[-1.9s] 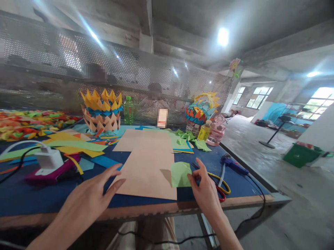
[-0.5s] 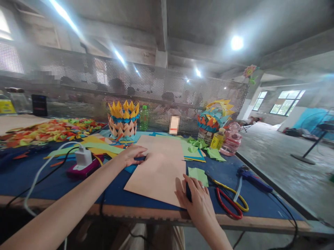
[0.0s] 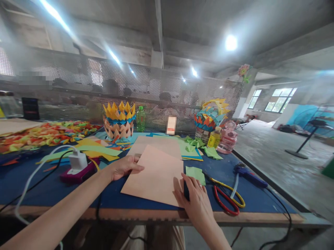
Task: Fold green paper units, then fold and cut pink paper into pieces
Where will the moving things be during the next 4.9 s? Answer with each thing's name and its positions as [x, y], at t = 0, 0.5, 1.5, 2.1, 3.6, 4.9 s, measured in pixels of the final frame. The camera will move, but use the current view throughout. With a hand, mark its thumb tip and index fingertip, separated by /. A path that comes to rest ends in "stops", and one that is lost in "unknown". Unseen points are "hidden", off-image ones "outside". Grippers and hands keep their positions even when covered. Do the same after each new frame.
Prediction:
pink paper sheet: [156, 174] [157, 150] [157, 145] [158, 144] [154, 142] [159, 153]
left hand: [146, 169]/[148, 166] [143, 150]/[143, 145] [144, 146]/[142, 146] [144, 150]/[146, 147] [142, 143]/[139, 141] [145, 157]/[141, 161]
right hand: [179, 190]/[181, 176] [175, 156]/[173, 152] [172, 149]/[172, 150] unknown

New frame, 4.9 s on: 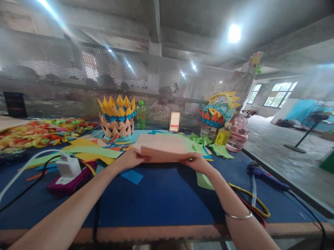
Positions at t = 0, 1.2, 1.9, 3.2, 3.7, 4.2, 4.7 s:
left hand: [150, 159]/[145, 164] [149, 155]/[143, 160] [147, 156]/[147, 151] [165, 172]/[165, 161] stops
right hand: [180, 161]/[183, 163] [180, 154]/[182, 155] stops

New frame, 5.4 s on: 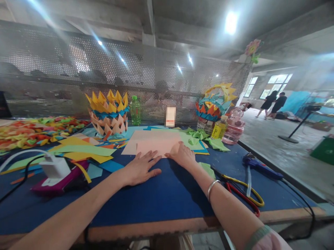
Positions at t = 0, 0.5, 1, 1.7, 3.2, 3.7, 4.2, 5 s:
right hand: [166, 154]/[179, 143] [170, 154]/[179, 143] [180, 153]/[181, 143] [173, 155]/[179, 145] [181, 145]/[179, 145] [177, 149]/[179, 143] [176, 154]/[178, 143] [175, 144]/[176, 144]

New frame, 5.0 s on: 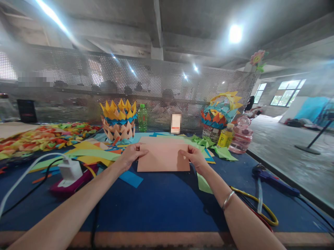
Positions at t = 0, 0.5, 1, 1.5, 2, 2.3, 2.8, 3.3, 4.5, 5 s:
pink paper sheet: [163, 158] [164, 161] [155, 195] [162, 151] [162, 154] [162, 157] stops
left hand: [151, 152]/[150, 147] [151, 156]/[150, 152] [162, 168]/[166, 161] [149, 150]/[151, 152] [151, 161]/[154, 165] [152, 164]/[152, 167] [152, 163]/[146, 166] [151, 164]/[146, 167] [147, 166]/[147, 163] [143, 165]/[150, 163]
right hand: [180, 151]/[181, 151] [181, 154]/[182, 150] [171, 162]/[167, 151] [184, 143]/[188, 134] [175, 159]/[172, 163] [174, 164]/[174, 165] [172, 160]/[174, 164] [173, 161]/[176, 164] stops

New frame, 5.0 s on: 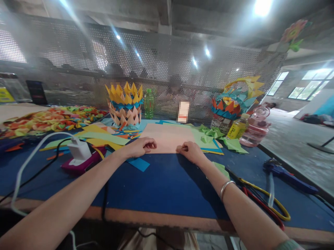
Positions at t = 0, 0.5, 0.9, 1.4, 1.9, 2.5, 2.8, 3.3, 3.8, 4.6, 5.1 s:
left hand: [149, 151]/[156, 150] [148, 152]/[170, 151] [149, 151]/[170, 151] [147, 150]/[170, 151] [147, 149]/[170, 150] [149, 151]/[169, 151] [149, 150]/[169, 151] [151, 151]/[166, 152] [126, 155]/[149, 151] [124, 157]/[144, 153] [135, 149]/[141, 154]
right hand: [179, 150]/[182, 153] [178, 149]/[182, 152] [176, 151]/[183, 152] [186, 151]/[190, 152] [192, 149]/[192, 148] [174, 151]/[176, 151] [177, 151]/[178, 150] [181, 151]/[181, 150] [183, 151]/[183, 150] [191, 152]/[189, 150] [192, 148]/[191, 147]

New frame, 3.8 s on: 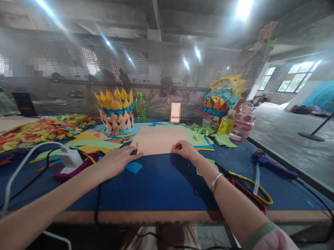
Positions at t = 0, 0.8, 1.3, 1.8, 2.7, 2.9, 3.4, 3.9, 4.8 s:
pink paper sheet: [158, 145] [159, 145] [161, 145] [161, 141] [159, 137] [159, 127] [167, 138] [161, 135] [158, 134]
left hand: [119, 159]/[142, 154] [116, 162]/[137, 156] [127, 153]/[134, 157] [144, 133]/[145, 130] [152, 141]/[149, 139] [154, 138]/[152, 135] [156, 147]/[162, 141] unknown
right hand: [175, 151]/[175, 150] [184, 151]/[182, 149] [184, 147]/[183, 146] [187, 141]/[184, 140] [181, 136]/[185, 133] [172, 137]/[169, 142] [184, 134]/[195, 120] [186, 132]/[183, 133] [179, 135]/[179, 143]

